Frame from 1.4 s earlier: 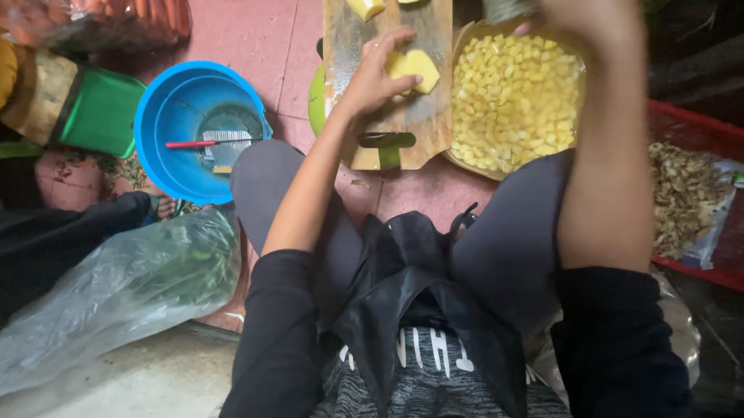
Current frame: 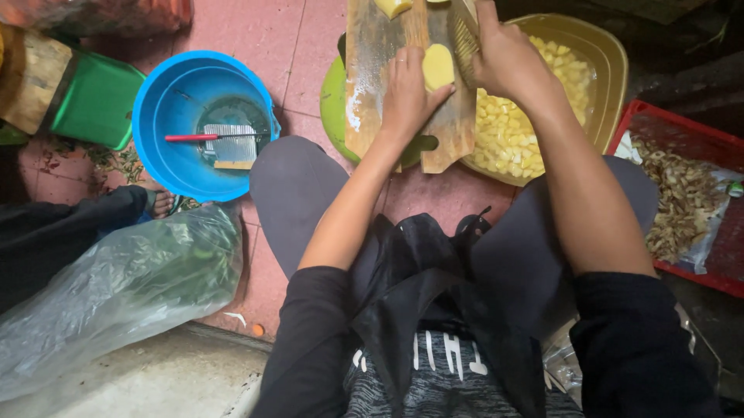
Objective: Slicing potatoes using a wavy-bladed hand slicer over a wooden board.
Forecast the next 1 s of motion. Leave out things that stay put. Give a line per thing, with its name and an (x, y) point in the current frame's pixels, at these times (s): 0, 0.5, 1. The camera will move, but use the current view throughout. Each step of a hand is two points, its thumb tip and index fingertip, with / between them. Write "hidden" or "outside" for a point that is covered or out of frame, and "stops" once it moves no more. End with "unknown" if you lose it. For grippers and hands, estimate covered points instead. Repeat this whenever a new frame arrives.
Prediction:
left hand: (450, 91)/(422, 47) (432, 89)/(412, 46) (414, 75)/(408, 58)
right hand: (478, 56)/outside (464, 64)/(469, 21) (461, 58)/(468, 14)

